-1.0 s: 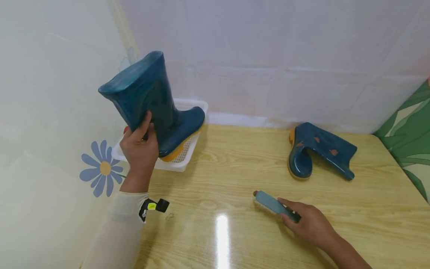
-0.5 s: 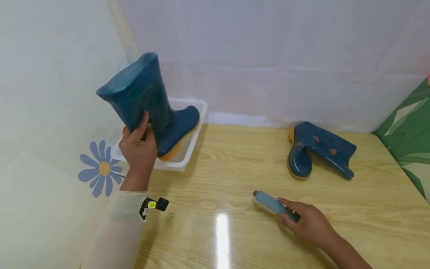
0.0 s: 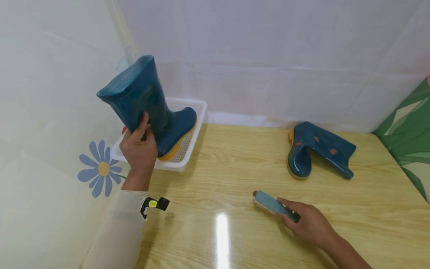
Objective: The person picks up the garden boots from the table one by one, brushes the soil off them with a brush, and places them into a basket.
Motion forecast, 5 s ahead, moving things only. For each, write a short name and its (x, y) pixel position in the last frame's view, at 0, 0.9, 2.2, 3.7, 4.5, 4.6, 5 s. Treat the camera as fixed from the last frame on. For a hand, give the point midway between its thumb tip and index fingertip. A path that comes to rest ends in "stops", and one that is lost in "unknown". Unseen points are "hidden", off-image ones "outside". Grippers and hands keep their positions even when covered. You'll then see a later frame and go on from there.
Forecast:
clean teal rubber boot: (152, 113) (154, 117) (170, 127) (192, 138) stops
light blue scrub brush: (276, 205) (277, 206) (275, 206) (278, 207) (281, 207) (282, 207) (286, 207)
left hand: (140, 118) (145, 121) (164, 132) (180, 157) (216, 173) (223, 174) (240, 173)
right hand: (271, 208) (272, 208) (271, 208) (273, 209) (277, 209) (278, 208) (281, 210)

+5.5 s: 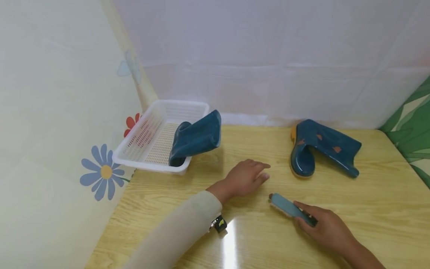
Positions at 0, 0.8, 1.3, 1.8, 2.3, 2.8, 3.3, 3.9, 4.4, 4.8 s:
teal rubber boot with soil spots: (320, 142) (320, 142) (320, 142) (320, 142) (318, 142) (312, 147) (301, 156) (290, 163) (280, 168) (279, 168)
light blue scrub brush: (292, 209) (298, 211) (300, 211) (302, 211) (303, 212) (304, 212) (302, 213) (298, 213) (295, 218) (294, 219)
left hand: (262, 171) (284, 169) (295, 170) (296, 169) (289, 167) (276, 168) (259, 177) (244, 187) (234, 194) (238, 194)
right hand: (287, 212) (292, 212) (293, 213) (296, 212) (298, 213) (298, 213) (296, 214) (292, 214) (288, 219) (287, 220)

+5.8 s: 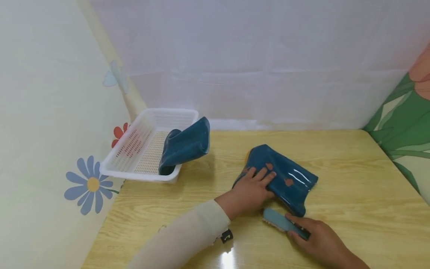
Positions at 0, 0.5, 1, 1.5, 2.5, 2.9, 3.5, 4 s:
teal rubber boot with soil spots: (271, 171) (267, 158) (256, 153) (253, 152) (250, 164) stops
light blue scrub brush: (286, 223) (286, 224) (286, 223) (289, 222) (288, 220) (287, 220) (284, 211) (278, 200)
left hand: (265, 197) (264, 170) (252, 150) (242, 145) (229, 153) (227, 159) stops
right hand: (278, 225) (279, 225) (280, 224) (282, 224) (281, 222) (280, 221) (278, 213) (273, 202)

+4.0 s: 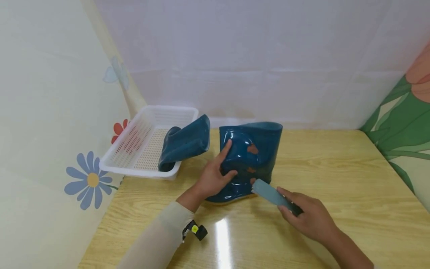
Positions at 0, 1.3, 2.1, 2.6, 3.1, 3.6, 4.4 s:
light blue scrub brush: (276, 197) (277, 192) (273, 191) (280, 187) (271, 189) (270, 185) (268, 197)
right hand: (272, 199) (272, 195) (268, 192) (274, 190) (267, 190) (266, 187) (263, 198)

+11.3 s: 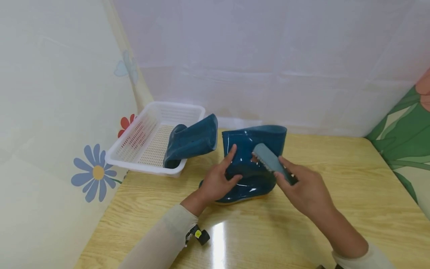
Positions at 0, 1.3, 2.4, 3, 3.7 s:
teal rubber boot with soil spots: (250, 164) (249, 164) (251, 165) (254, 167) (256, 171)
light blue scrub brush: (274, 164) (275, 171) (280, 194) (290, 207) (307, 195)
left hand: (231, 161) (230, 160) (231, 160) (233, 163) (233, 169)
right hand: (271, 166) (270, 173) (274, 195) (283, 208) (301, 198)

